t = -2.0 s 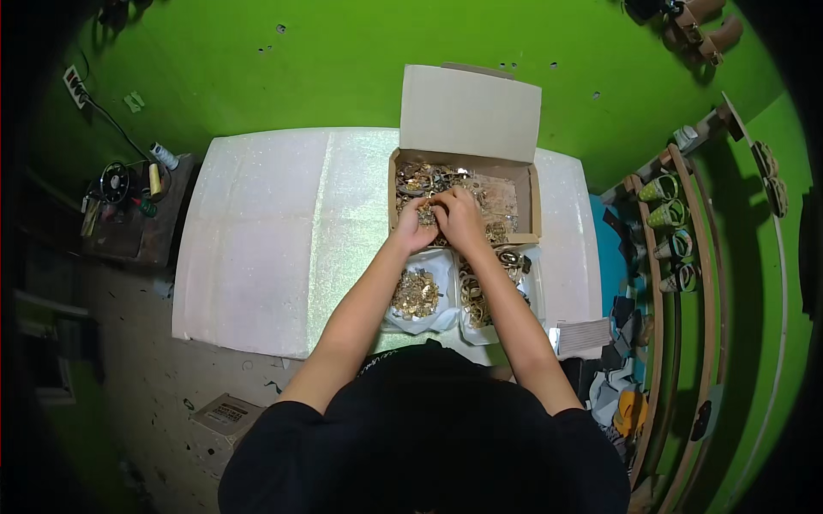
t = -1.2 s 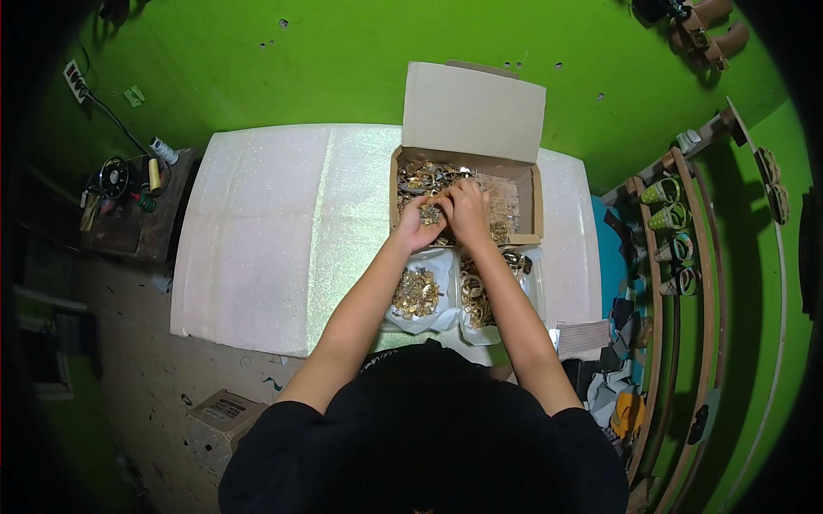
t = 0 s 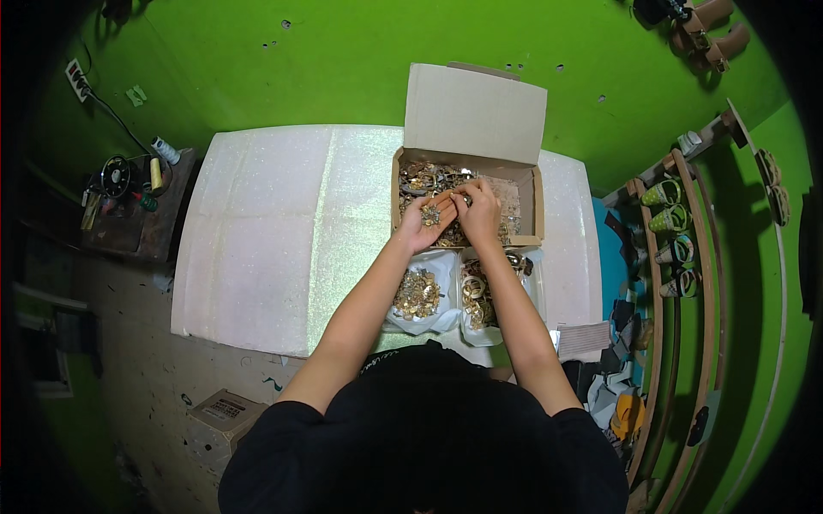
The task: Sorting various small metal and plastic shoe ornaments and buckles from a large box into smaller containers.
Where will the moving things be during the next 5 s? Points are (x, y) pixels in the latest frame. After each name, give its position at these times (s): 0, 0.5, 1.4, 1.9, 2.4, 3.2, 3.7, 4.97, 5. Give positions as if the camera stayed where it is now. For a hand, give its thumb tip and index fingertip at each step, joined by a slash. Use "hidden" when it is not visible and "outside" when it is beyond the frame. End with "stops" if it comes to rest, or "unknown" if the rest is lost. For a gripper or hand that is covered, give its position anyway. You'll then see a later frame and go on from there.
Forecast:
right hand: (458, 195)/(462, 192) (456, 199)/(460, 195) (458, 199)/(464, 198) (457, 200)/(461, 195) (459, 199)/(462, 196) (461, 197)/(465, 194) (455, 204)/(458, 197) (430, 210)/(434, 203) (431, 210)/(434, 202)

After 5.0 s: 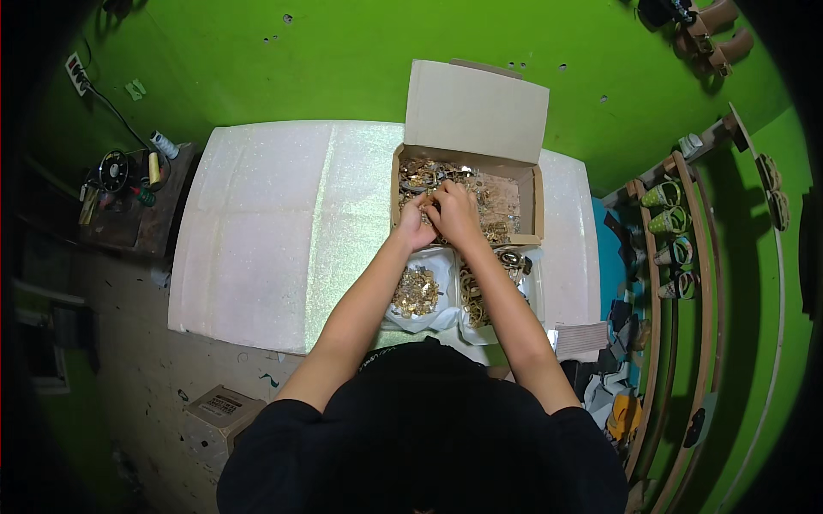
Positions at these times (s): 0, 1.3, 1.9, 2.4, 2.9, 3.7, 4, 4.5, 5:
right hand: (430, 207)/(434, 200) (431, 211)/(433, 203) (444, 232)/(445, 225) (437, 213)/(437, 209) (438, 208)/(435, 201) (441, 212)/(438, 206) (438, 205)/(439, 201) (437, 205)/(438, 199) (440, 243)/(442, 234)

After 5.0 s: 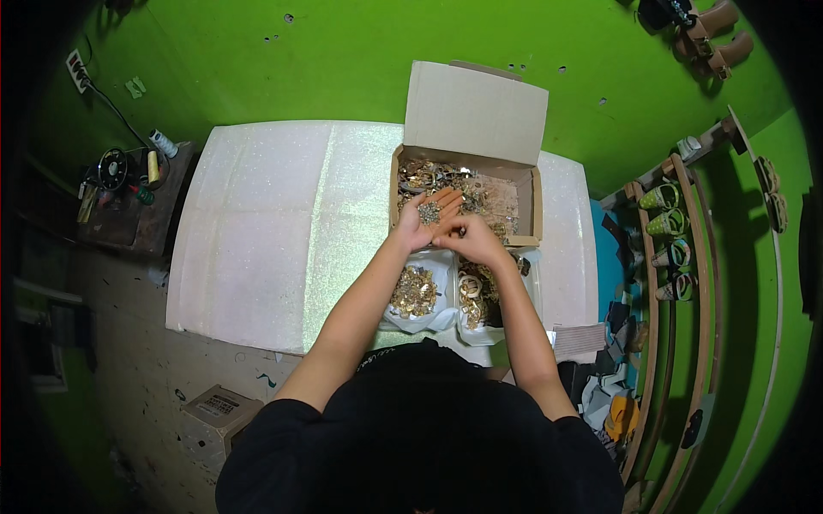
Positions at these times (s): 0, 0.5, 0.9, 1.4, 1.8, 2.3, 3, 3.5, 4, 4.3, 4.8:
right hand: (440, 244)/(441, 235) (445, 212)/(442, 200) (441, 206)/(443, 200) (436, 206)/(438, 200) (433, 206)/(438, 201) (447, 195)/(449, 191) (454, 194)/(457, 190) (457, 194)/(460, 190) (455, 192)/(459, 191) (455, 194)/(460, 192) (460, 200)/(462, 195)

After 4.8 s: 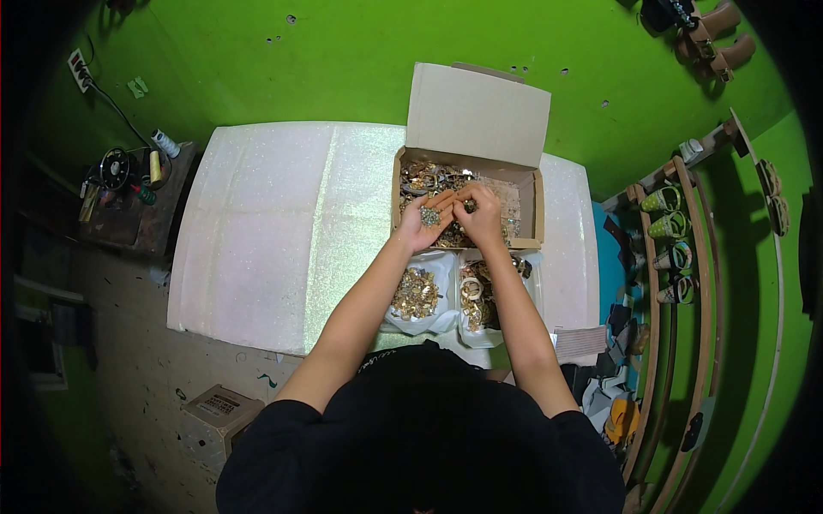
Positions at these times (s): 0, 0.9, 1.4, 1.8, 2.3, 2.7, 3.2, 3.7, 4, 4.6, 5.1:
right hand: (460, 202)/(463, 197) (443, 230)/(443, 218) (443, 217)/(444, 212) (446, 219)/(445, 208) (429, 218)/(429, 209) (441, 214)/(441, 210) (452, 212)/(448, 204) (441, 210)/(442, 204) (440, 206)/(446, 200) (448, 211)/(449, 205) (448, 221)/(452, 215)

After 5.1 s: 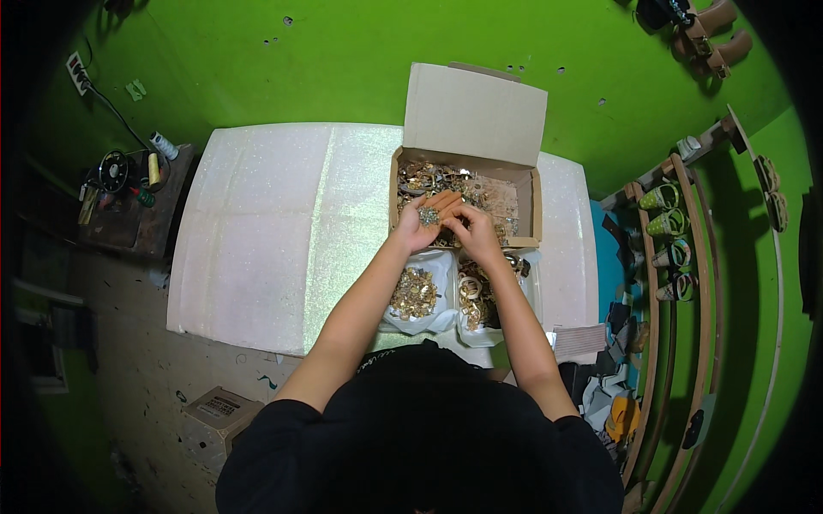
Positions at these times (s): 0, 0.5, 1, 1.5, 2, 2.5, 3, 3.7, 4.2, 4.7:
right hand: (446, 221)/(451, 215) (459, 204)/(463, 198) (458, 202)/(462, 196) (461, 201)/(467, 197) (460, 200)/(467, 197) (459, 201)/(465, 196) (460, 200)/(461, 193) (460, 199)/(463, 195) (458, 200)/(461, 195) (444, 215)/(443, 207)

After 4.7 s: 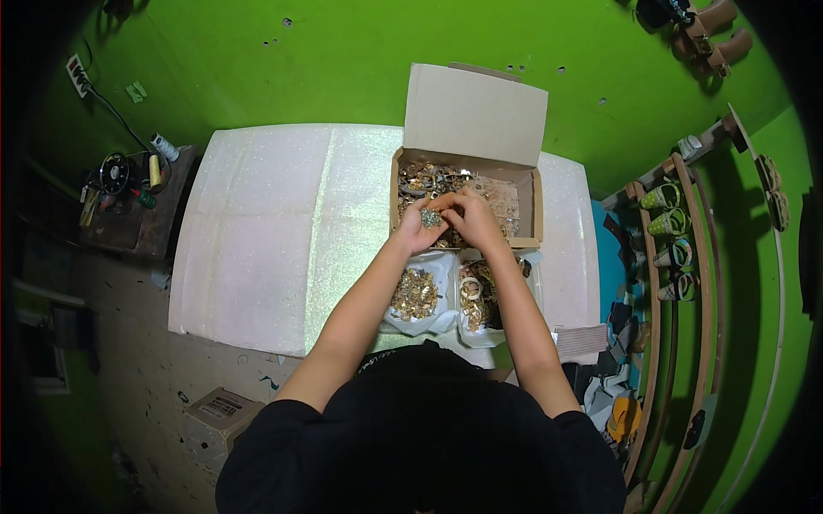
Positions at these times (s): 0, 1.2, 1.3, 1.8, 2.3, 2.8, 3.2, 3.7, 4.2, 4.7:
right hand: (446, 216)/(445, 208) (467, 204)/(470, 197) (467, 204)/(470, 198) (466, 202)/(470, 199) (464, 203)/(466, 197) (463, 203)/(466, 199) (464, 203)/(469, 199) (455, 208)/(456, 201) (444, 214)/(448, 205) (464, 204)/(467, 197)

